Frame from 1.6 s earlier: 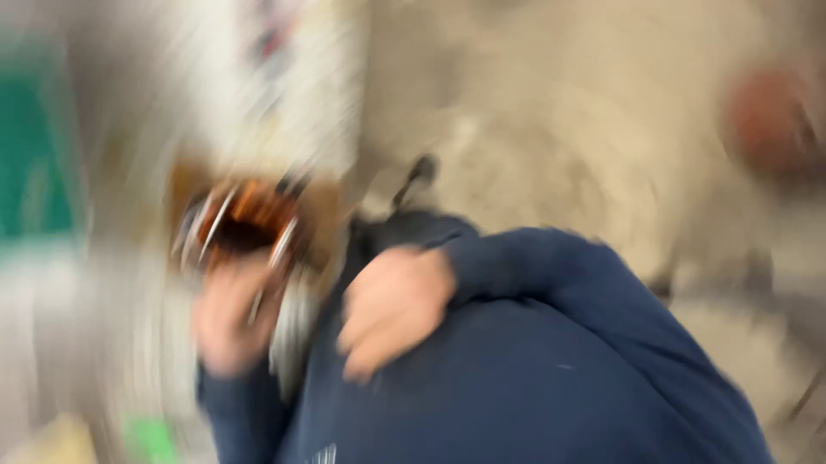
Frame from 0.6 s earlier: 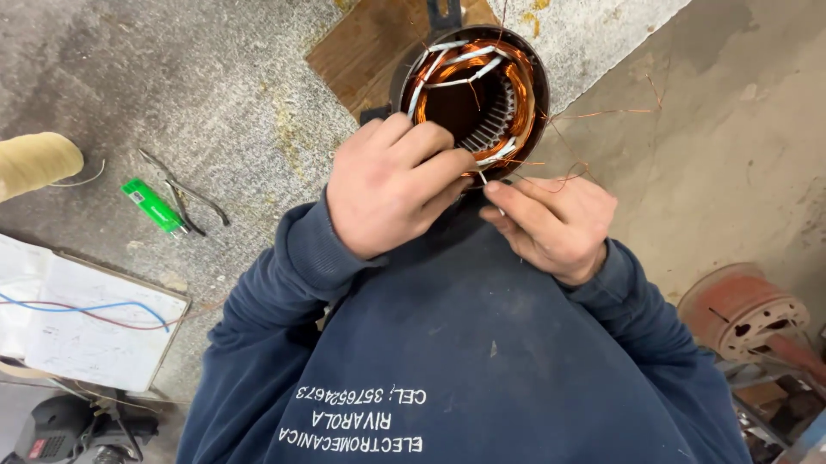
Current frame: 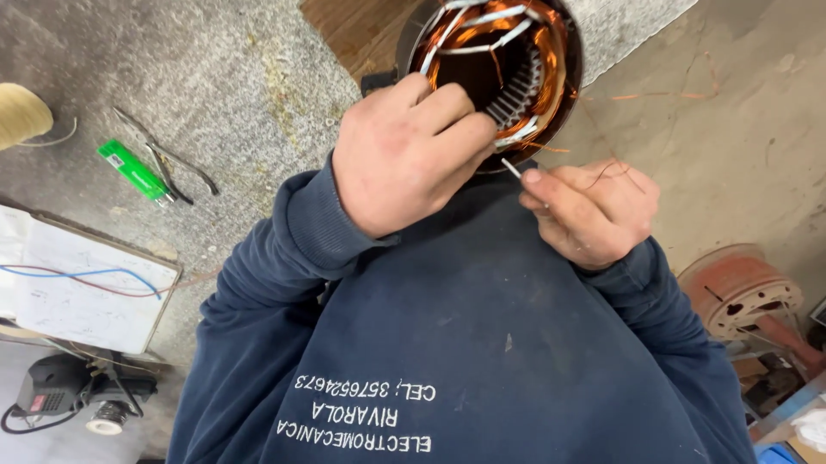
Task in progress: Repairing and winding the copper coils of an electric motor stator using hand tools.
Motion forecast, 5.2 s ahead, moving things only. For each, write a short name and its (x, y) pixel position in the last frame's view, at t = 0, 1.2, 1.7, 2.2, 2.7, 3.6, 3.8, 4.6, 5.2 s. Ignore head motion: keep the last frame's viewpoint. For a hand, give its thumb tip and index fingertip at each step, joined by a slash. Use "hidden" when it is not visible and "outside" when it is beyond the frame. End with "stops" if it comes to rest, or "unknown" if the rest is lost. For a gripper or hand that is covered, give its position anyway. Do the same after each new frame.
short white insulating sleeve: (514, 170) (511, 159) (513, 150) (517, 162) (524, 164) (517, 159) (518, 165) (521, 181) (513, 181)
thin copper lead wire: (545, 205) (558, 207) (554, 191) (551, 210) (547, 212) (544, 217) (546, 229) (532, 224) hidden
left hand: (483, 150)/(484, 137) (463, 144)/(474, 131) (554, 213)/(587, 190) (550, 230)/(577, 230) (536, 238)/(555, 239) (551, 239)/(552, 248) (554, 248)/(558, 248) (564, 243)/(553, 241) (507, 182)/(517, 170)
right hand: (523, 185)/(533, 178) (511, 165)/(527, 157) (524, 174)/(529, 157) (526, 167)/(532, 159) (522, 167)/(526, 159) (513, 162)/(524, 154) (516, 176)/(534, 167) (532, 189)/(542, 178) (534, 196)/(548, 185)

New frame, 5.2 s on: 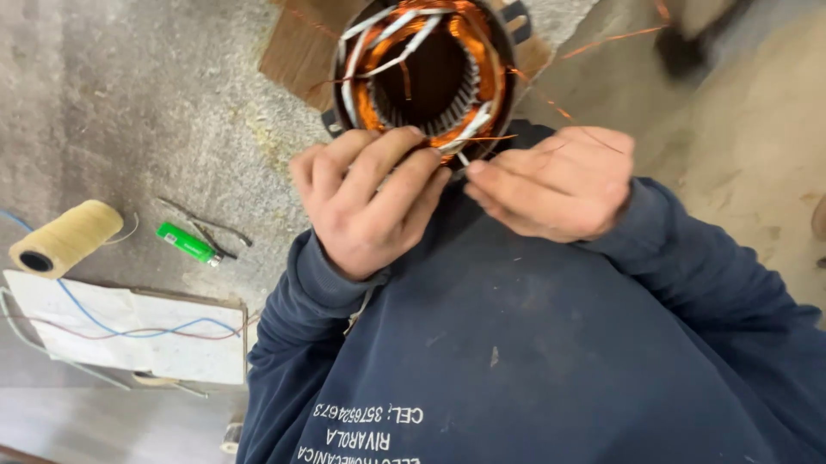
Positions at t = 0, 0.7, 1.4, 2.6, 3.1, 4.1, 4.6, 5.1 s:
short white insulating sleeve: (463, 160) (436, 217) (410, 273) stops
left hand: (441, 166)/(434, 153) (498, 202)/(502, 196) (530, 237)/(505, 232) (590, 221)/(604, 210) (546, 208)/(549, 196) (508, 217)/(497, 208) (518, 207)/(505, 196) (513, 217)/(497, 204)
right hand: (480, 173)/(477, 160) (736, 72)/(742, 68) (625, 84)/(626, 71) (601, 131)/(565, 91) (585, 110)/(554, 88) (538, 157)/(533, 161) (557, 111)/(557, 126) (625, 440)/(662, 434)

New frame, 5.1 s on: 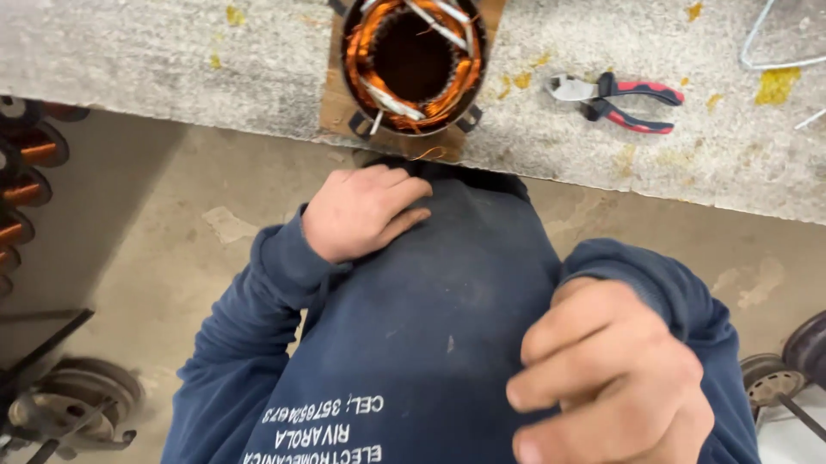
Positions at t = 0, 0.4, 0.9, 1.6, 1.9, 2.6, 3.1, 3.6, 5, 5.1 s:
long white insulating sleeve: hidden hidden (510, 182) (536, 193) (533, 195) (541, 197) (532, 196) (530, 195) (750, 272) (763, 276)
left hand: (426, 217)/(422, 196) (441, 201)/(445, 178) (439, 159)/(473, 128) (449, 184)/(506, 154) (446, 182)/(502, 158) (446, 179)/(504, 155) (458, 179)/(509, 168) (455, 178)/(506, 167) (427, 137)/(443, 138) (435, 134)/(450, 137)
right hand: (568, 410)/(588, 419) (695, 405)/(692, 421) (532, 187)/(541, 180) (552, 192)/(570, 183) (547, 200)/(571, 188) (546, 207)/(568, 192) (545, 200)/(569, 188) (542, 201)/(565, 189) (638, 200)/(653, 192) (705, 206)/(711, 208)

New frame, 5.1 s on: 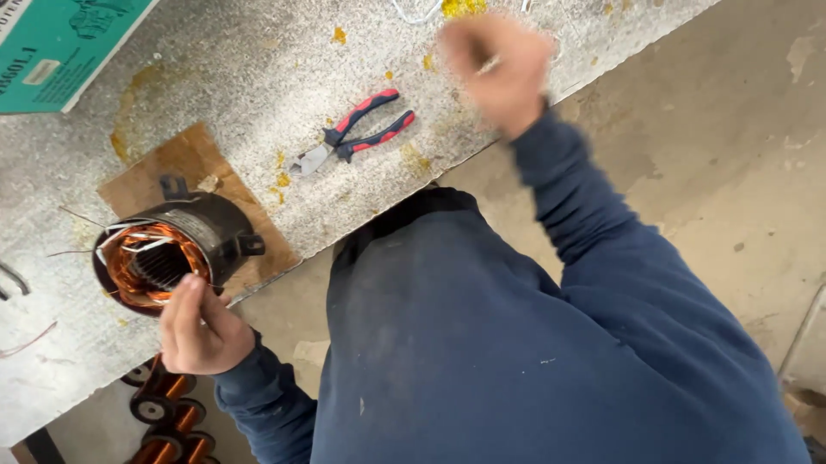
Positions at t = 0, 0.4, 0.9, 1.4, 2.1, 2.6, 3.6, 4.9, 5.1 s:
long white insulating sleeve: (488, 64) (386, 113) (237, 183) (58, 268) stops
short white insulating sleeve: hidden outside (355, 75) (204, 288) (206, 294) (215, 281) (222, 279) (230, 278) (228, 282)
left hand: (196, 282)/(193, 279) (207, 266)/(197, 258) (211, 302)/(180, 296) (225, 310)/(203, 309) (225, 299)/(204, 298) (226, 298)/(204, 297) (227, 296)/(209, 294) (247, 309)/(209, 302) (243, 319)/(204, 316)
right hand: (442, 56)/(445, 52) outside (350, 88)/(341, 76) (209, 287)/(188, 289) (205, 293)/(185, 295) (216, 279)/(200, 279) (226, 270)/(201, 268) (250, 264)/(234, 267) (256, 261)/(239, 264)

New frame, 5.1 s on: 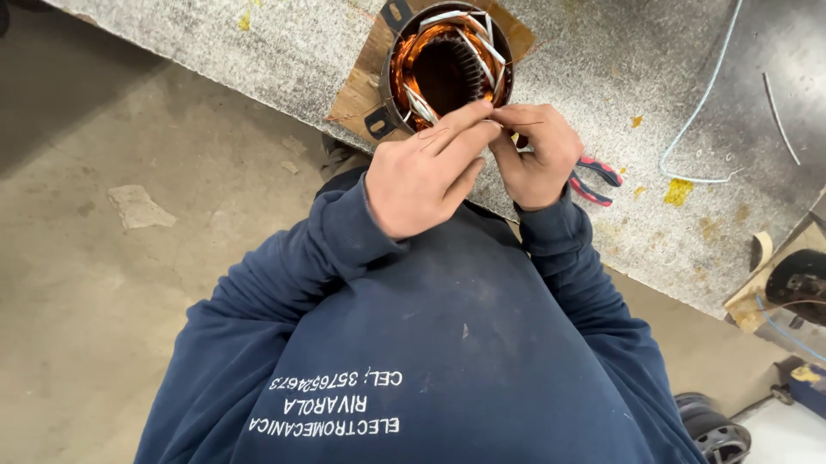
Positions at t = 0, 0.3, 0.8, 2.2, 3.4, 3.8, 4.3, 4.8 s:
short white insulating sleeve: (400, 107) (400, 107) (400, 107) (400, 107) (482, 125) (496, 144) hidden hidden
short white insulating sleeve: (496, 115) (493, 115) (487, 114) hidden (691, 169) stops
thin copper lead wire: hidden hidden hidden (457, 155) (478, 145) (489, 180) hidden hidden
left hand: (478, 160)/(491, 120) (502, 144)/(520, 101) (510, 156)/(517, 144) (499, 97)/(507, 81) (474, 154)/(493, 139) (486, 182)/(504, 172) (480, 186)/(502, 178) (495, 157)/(528, 129)
right hand: (495, 125)/(504, 115) (493, 128)/(498, 117) (485, 128)/(491, 107) (514, 99)/(532, 90) (520, 208)/(542, 192) (510, 190)/(533, 169) (518, 159)/(521, 141) (537, 185)/(551, 170)

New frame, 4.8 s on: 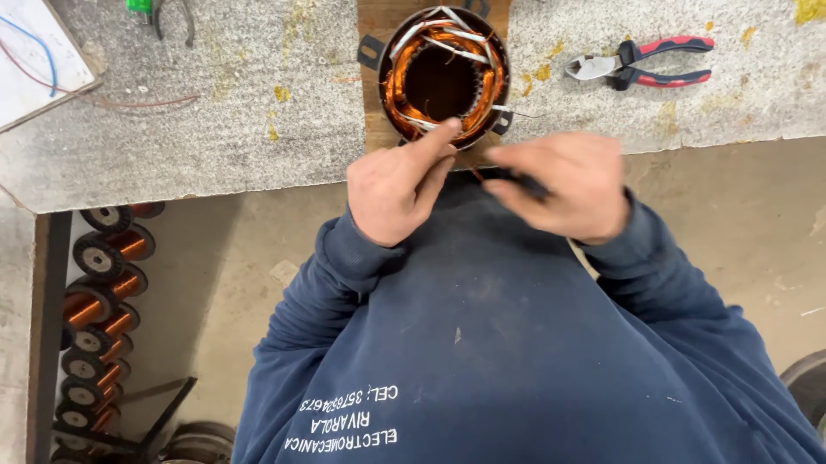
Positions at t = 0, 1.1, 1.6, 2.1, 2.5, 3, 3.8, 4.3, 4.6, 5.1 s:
thin copper lead wire: hidden hidden (484, 158) (496, 163) (474, 168) (480, 174) hidden hidden (471, 207) (464, 196)
left hand: (448, 158)/(452, 123) (505, 141)/(500, 129) (434, 187)/(423, 196) (426, 188)/(410, 196) (442, 186)/(422, 195) (434, 202)/(416, 212) (470, 234)/(459, 229) (447, 223)/(425, 207) (454, 206)/(452, 184) (459, 225)/(462, 217)
right hand: (503, 164)/(504, 145) (491, 181)/(492, 173) (506, 156)/(510, 152) (514, 159)/(520, 156) (483, 166)/(482, 155) (501, 161)/(498, 159) (416, 186)/(392, 182) (496, 225)/(501, 198) (484, 223)/(490, 208) (474, 183)/(484, 183)

